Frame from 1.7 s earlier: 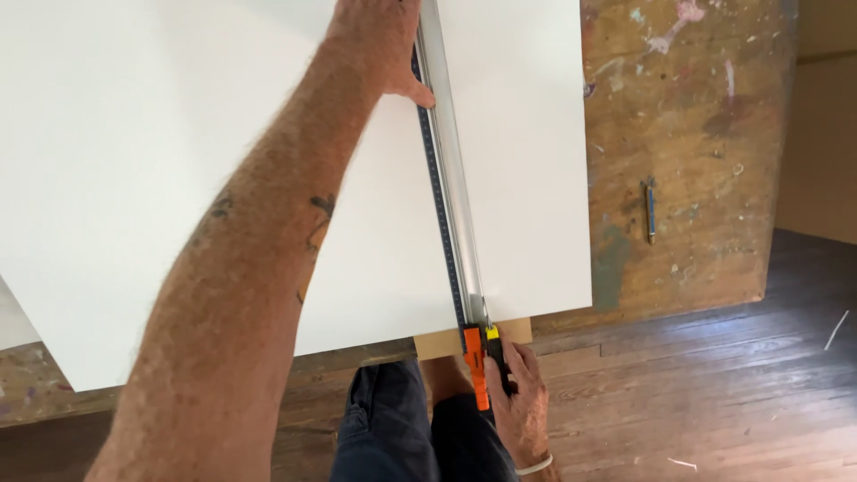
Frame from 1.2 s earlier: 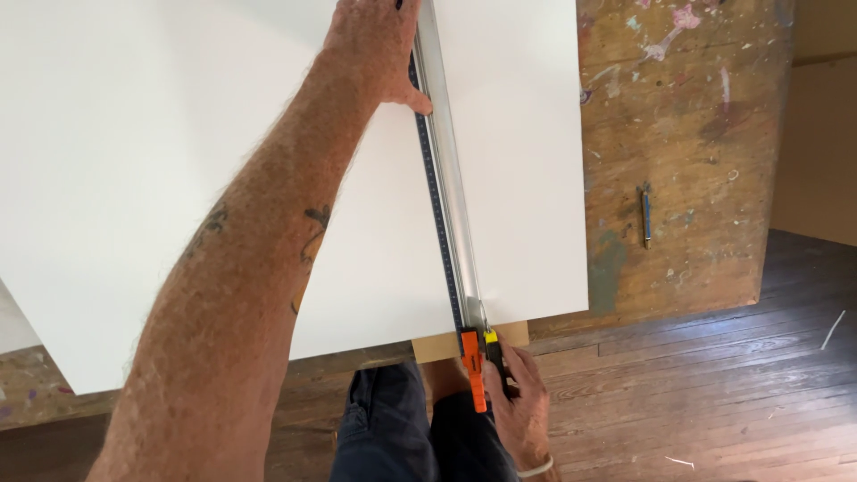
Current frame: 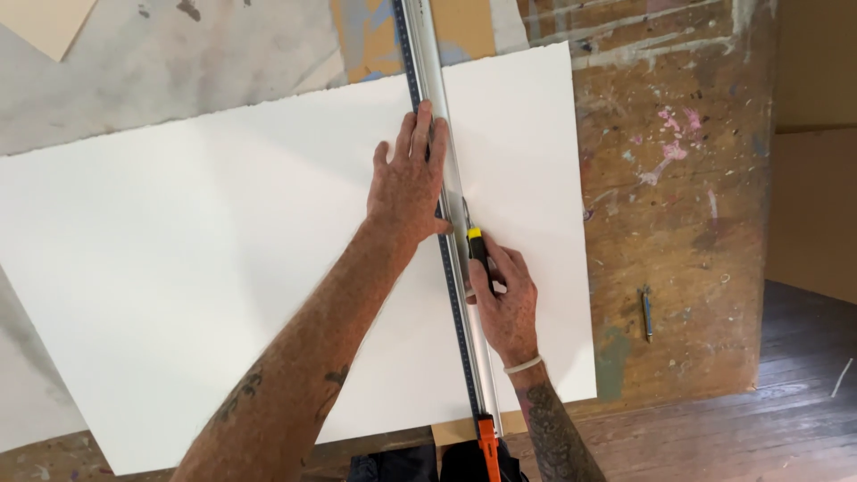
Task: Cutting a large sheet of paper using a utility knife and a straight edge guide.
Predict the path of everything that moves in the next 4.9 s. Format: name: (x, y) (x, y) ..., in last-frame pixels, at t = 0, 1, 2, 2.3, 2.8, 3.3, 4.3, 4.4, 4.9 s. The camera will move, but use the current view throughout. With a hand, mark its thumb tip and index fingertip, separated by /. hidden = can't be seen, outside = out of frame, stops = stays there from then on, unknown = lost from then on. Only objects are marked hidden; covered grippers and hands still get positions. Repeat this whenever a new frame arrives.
yellow and black utility knife: (478, 250) (458, 131) (457, 124) (458, 129) (457, 129) (458, 124) (458, 114) stops
right hand: (475, 262)/(485, 236) (459, 138)/(469, 117) (455, 134)/(467, 113) (455, 136)/(467, 114) (461, 137)/(470, 115) (456, 133)/(466, 111) (457, 126)/(466, 98) stops

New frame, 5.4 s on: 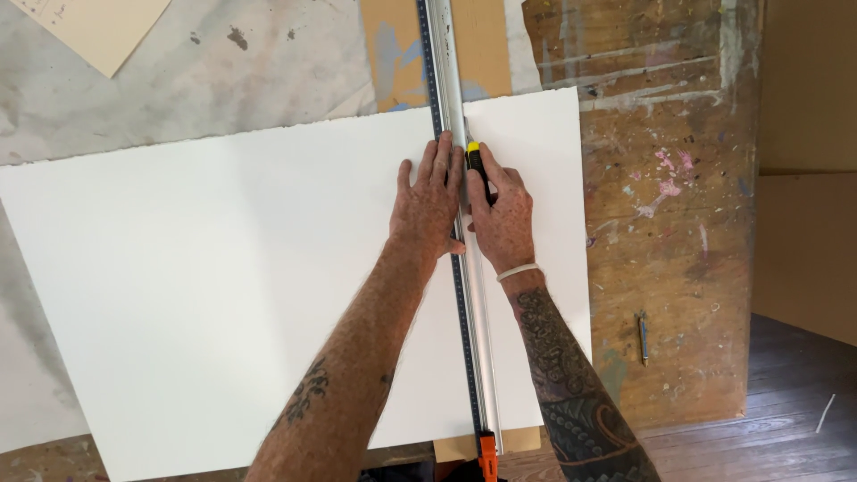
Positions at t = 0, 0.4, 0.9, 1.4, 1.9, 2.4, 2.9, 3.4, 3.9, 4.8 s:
yellow and black utility knife: (475, 162) (478, 190) (482, 223) (487, 254) (491, 285) (494, 315) (498, 349) (500, 375) (503, 407) (507, 463)
right hand: (474, 172)/(483, 147) (477, 200)/(487, 173) (479, 234)/(488, 206) (486, 266)/(489, 235) (489, 298)/(492, 266) (493, 329)/(496, 297) (497, 363)/(500, 330) (496, 389)/(503, 355) (497, 419)/(506, 387) (503, 475)/(508, 441)

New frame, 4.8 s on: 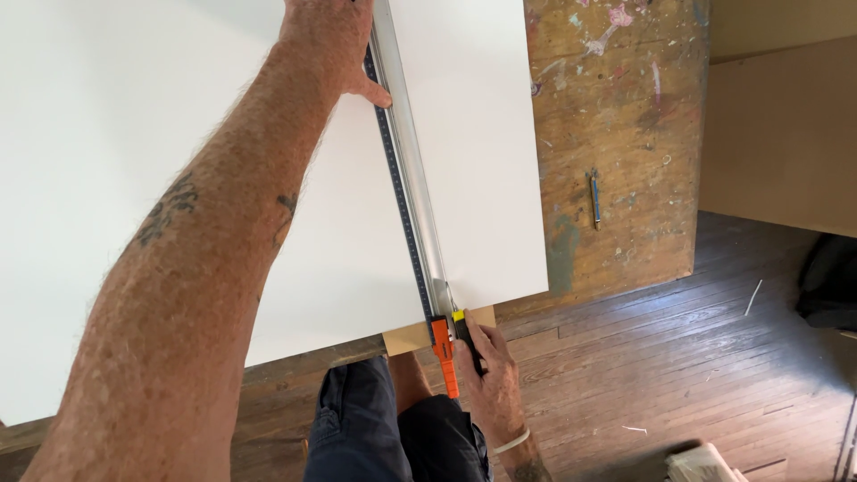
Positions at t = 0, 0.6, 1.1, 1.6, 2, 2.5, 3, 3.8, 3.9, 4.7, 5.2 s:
yellow and black utility knife: (463, 333) (470, 360) (486, 315) outside outside outside outside (409, 80) (413, 97) (437, 218) (450, 280)
right hand: (460, 344)/(464, 314) (468, 370)/(471, 339) (492, 326)/(495, 289) outside outside outside (397, 13)/outside (417, 124)/(414, 62) (418, 139)/(417, 80) (436, 252)/(443, 205) (448, 311)/(452, 269)

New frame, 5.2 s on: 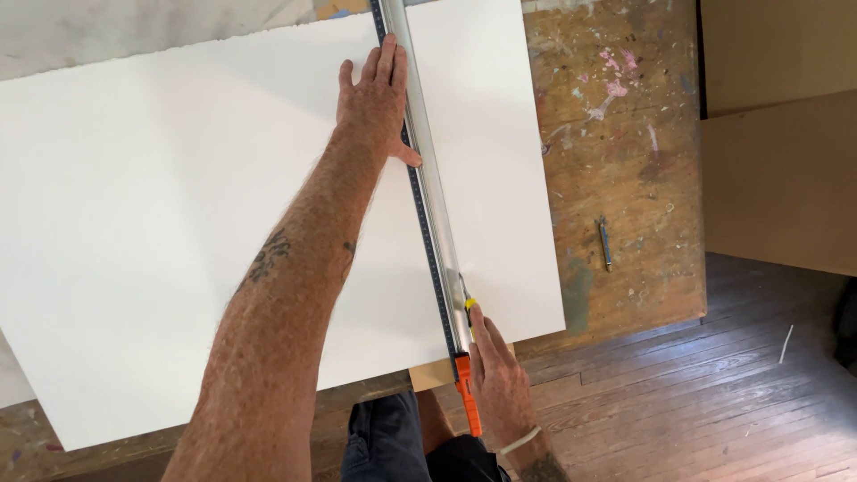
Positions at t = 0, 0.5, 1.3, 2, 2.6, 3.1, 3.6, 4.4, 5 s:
yellow and black utility knife: (471, 316) (485, 371) (477, 186) (421, 43) (425, 63) (440, 140) (456, 222) (474, 318) (490, 385)
right hand: (470, 345)/(473, 306) (482, 405)/(489, 365) (473, 216)/(481, 170) (422, 77)/(422, 21) (431, 99)/(427, 47) (445, 174)/(440, 122) (457, 256)/(454, 210) (475, 351)/(478, 311) (490, 421)/(495, 384)

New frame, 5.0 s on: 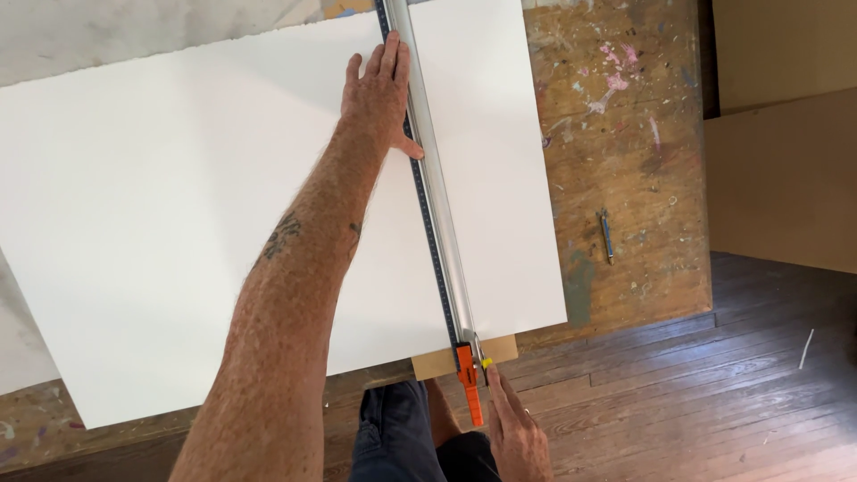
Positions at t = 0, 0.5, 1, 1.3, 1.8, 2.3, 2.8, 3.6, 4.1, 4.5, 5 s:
yellow and black utility knife: (487, 372) (481, 237) (416, 32) (414, 31) (414, 33) (422, 64) (436, 135) (461, 263) (474, 326) (488, 375) (495, 297)
right hand: (487, 407)/(492, 371) (478, 266)/(487, 225) (422, 71)/(421, 16) (419, 69)/(417, 14) (421, 73)/(416, 17) (430, 105)/(426, 53) (442, 171)/(436, 121) (463, 294)/(467, 254) (478, 360)/(479, 319) (489, 408)/(492, 372) (493, 321)/(502, 280)

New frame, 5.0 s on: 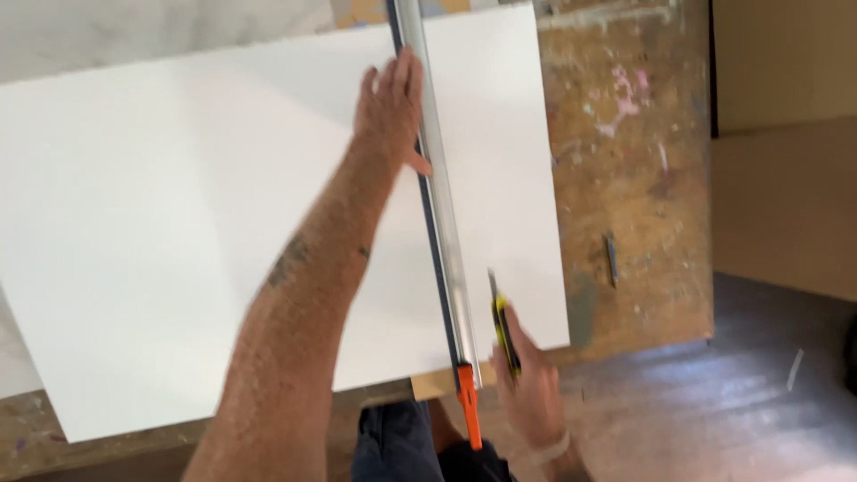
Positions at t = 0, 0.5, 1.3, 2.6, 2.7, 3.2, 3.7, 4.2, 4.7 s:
yellow and black utility knife: (502, 321) (438, 57) (429, 52) (449, 159) (451, 172) (463, 238) (473, 297) (483, 350) (492, 403)
right hand: (499, 345)/(509, 304) (441, 91)/(444, 39) (438, 90)/(436, 36) (455, 193)/(450, 144) (457, 208)/(452, 160) (465, 272)/(468, 231) (474, 330)/(478, 290) (480, 384)/(486, 344) (497, 440)/(498, 398)

